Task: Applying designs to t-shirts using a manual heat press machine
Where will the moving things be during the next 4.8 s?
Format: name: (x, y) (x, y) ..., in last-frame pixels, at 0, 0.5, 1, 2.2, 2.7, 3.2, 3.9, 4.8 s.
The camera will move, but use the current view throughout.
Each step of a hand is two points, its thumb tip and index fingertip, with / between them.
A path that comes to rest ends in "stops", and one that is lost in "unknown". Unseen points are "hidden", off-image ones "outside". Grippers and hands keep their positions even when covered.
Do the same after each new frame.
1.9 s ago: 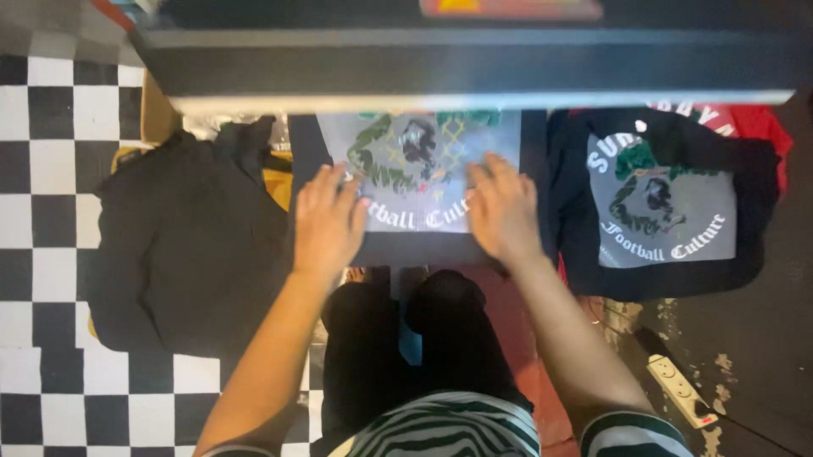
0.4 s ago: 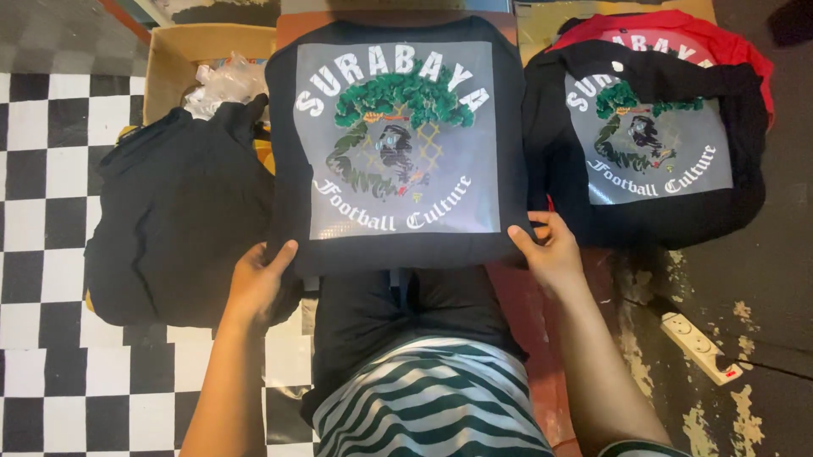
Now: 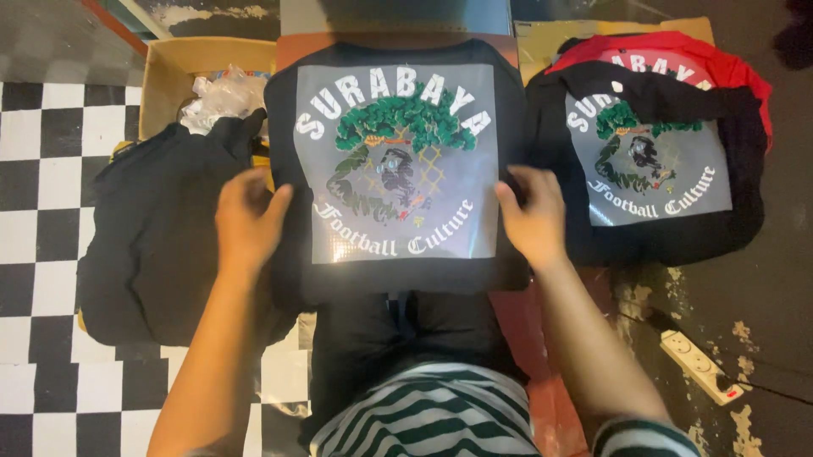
black t-shirt with Surabaya transfer sheet: (396, 168) (406, 184) (403, 182) (382, 305) (333, 115) (287, 149) (373, 271) (362, 193)
left hand: (287, 187)/(264, 175) (309, 93)/(289, 59) (303, 87)/(290, 76) (249, 182)/(225, 168) outside (66, 107)/(49, 92) (267, 182)/(246, 163) (420, 258)/(410, 263)
right hand: (498, 185)/(512, 174) (474, 94)/(491, 67) (481, 86)/(496, 72) (524, 176)/(551, 158) unknown

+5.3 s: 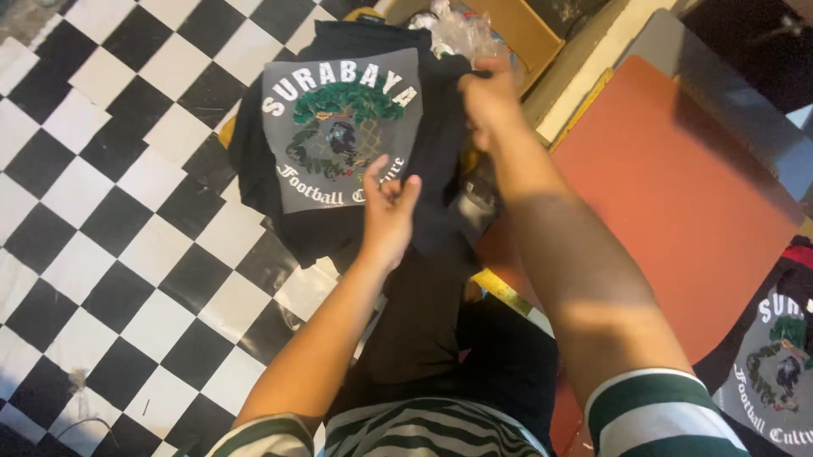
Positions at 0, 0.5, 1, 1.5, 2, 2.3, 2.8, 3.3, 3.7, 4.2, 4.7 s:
black t-shirt with Surabaya transfer sheet: (346, 140) (352, 136) (353, 137) (353, 135) (351, 137) (346, 140) (168, 224) stops
black t-shirt with Surabaya transfer sheet and white sticker: (775, 362) (775, 362) (775, 362) (775, 362) (775, 362) (775, 362) (775, 362) (775, 362) (585, 169) (578, 171) (588, 169)
left hand: (415, 182)/(399, 162) (384, 208)/(381, 201) (370, 232)/(368, 225) (313, 239)/(314, 236) (332, 260)/(337, 247) (344, 254)/(346, 240) (329, 237)/(332, 226) (551, 149)/(558, 137) (563, 98)/(565, 61) (563, 61)/(550, 72) (563, 87)/(568, 73)
right hand: (462, 87)/(468, 68) (425, 170)/(428, 162) (381, 222)/(378, 214) (405, 223)/(402, 222) (394, 252)/(388, 242) (373, 245)/(371, 238) (426, 235)/(419, 226) (652, 164)/(655, 154) (676, 128)/(682, 85) (687, 101)/(684, 86) (742, 80)/(731, 75)

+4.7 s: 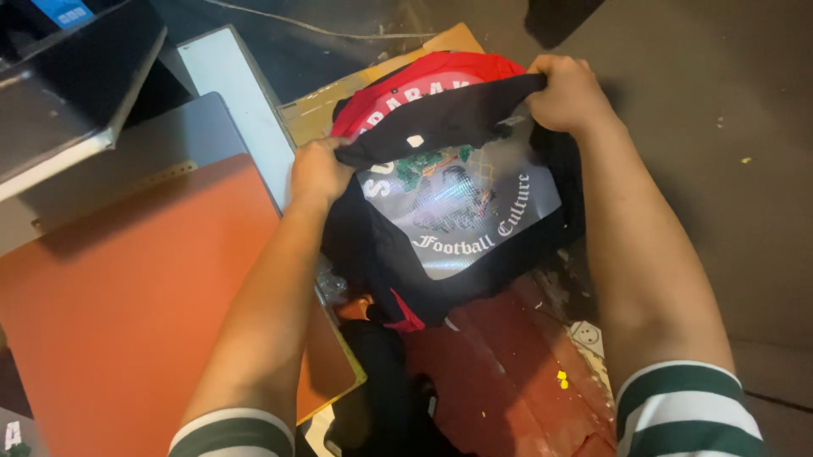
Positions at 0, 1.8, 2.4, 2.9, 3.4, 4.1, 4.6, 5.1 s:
black t-shirt with Surabaya transfer sheet and white sticker: (451, 197) outside outside outside outside (151, 398) (149, 368) (115, 381)
left hand: (352, 163)/(352, 140) outside outside outside outside (25, 325)/(20, 308) (40, 291)/(23, 273) outside
right hand: (537, 92)/(525, 87) outside unknown

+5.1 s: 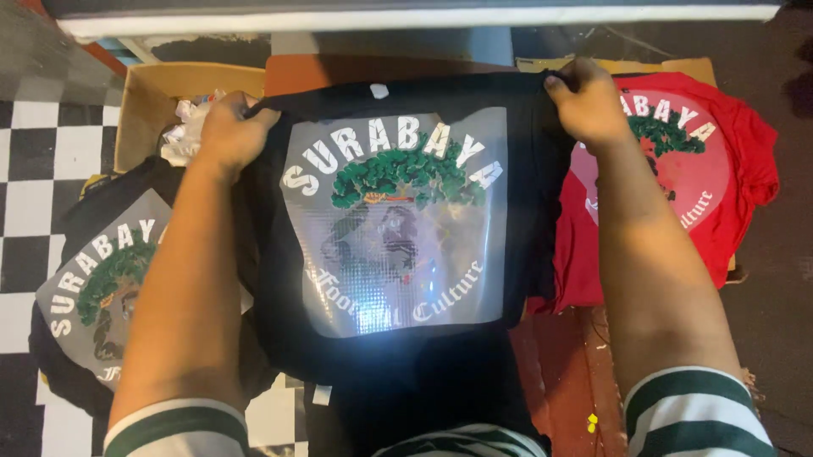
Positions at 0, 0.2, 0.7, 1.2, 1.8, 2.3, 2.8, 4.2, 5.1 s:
left hand: (276, 115)/(257, 120) (276, 93)/(252, 114) (291, 110)/(277, 101) (266, 241)/(255, 238) (274, 250)/(259, 241) (193, 206)/(188, 207) (246, 219)/(228, 231) (222, 217)/(203, 195) (268, 285)/(215, 263)
right hand: (550, 77)/(556, 82) (544, 72)/(549, 88) (536, 104)/(528, 100) (528, 193)/(535, 181) (528, 196)/(532, 189) (526, 199)/(529, 191) (525, 201)/(535, 198) (530, 213)/(540, 203) (542, 234)/(562, 218)

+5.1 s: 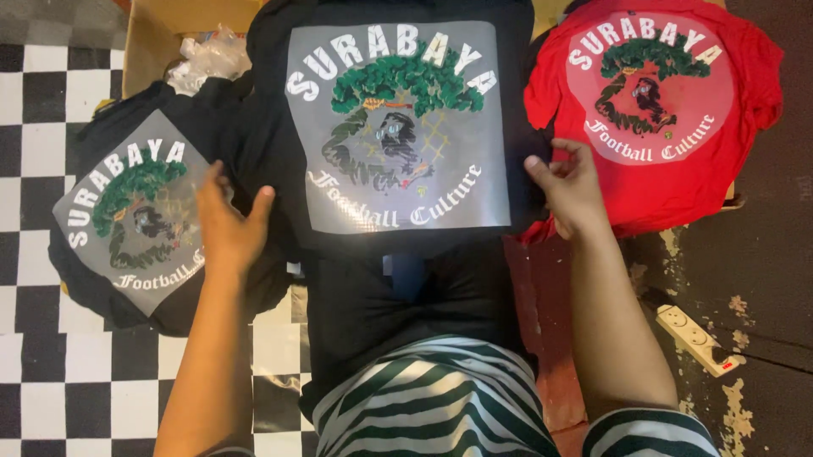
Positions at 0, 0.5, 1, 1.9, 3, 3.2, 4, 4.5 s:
black t-shirt with Surabaya transfer sheet and white sticker: (396, 133) (397, 133) (403, 152) (392, 138) (397, 145) (394, 136) (396, 159) (397, 163)
left hand: (268, 190)/(218, 166) (232, 173)/(219, 184) (248, 203)/(238, 211) (243, 133)/(210, 114) outside (260, 50)/(254, 30) (250, 17)/(232, 2) outside/(247, 7)
right hand: (535, 157)/(557, 143) (540, 160)/(560, 139) (539, 180)/(556, 159) (519, 140)/(541, 124) (505, 7)/outside (524, 44)/(524, 34) (522, 20)/(539, 4) (516, 16)/(530, 11)

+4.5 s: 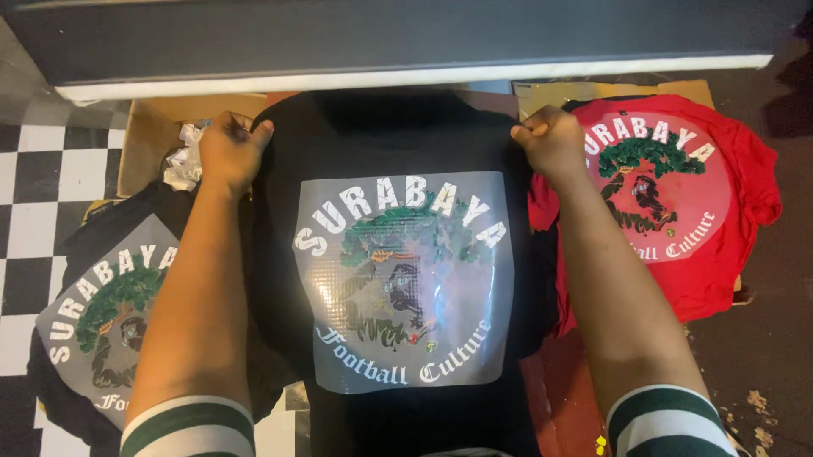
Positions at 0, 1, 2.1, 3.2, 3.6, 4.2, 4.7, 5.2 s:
black t-shirt with Surabaya transfer sheet and white sticker: (400, 269) (399, 253) (396, 247) (395, 195) (392, 195) (388, 185) (390, 171) (398, 173)
left hand: (266, 121)/(253, 129) (279, 293)/(255, 286) (266, 310)/(251, 296) (287, 264)/(265, 256) (325, 283)/(319, 259) (341, 291)/(331, 260) (333, 274)/(327, 248) (349, 304)/(333, 251)
right hand: (511, 132)/(524, 127) (519, 273)/(535, 260) (511, 290)/(527, 267) (514, 238)/(533, 226) (458, 300)/(474, 250) (466, 282)/(471, 246) (466, 271)/(471, 238) (490, 290)/(493, 240)

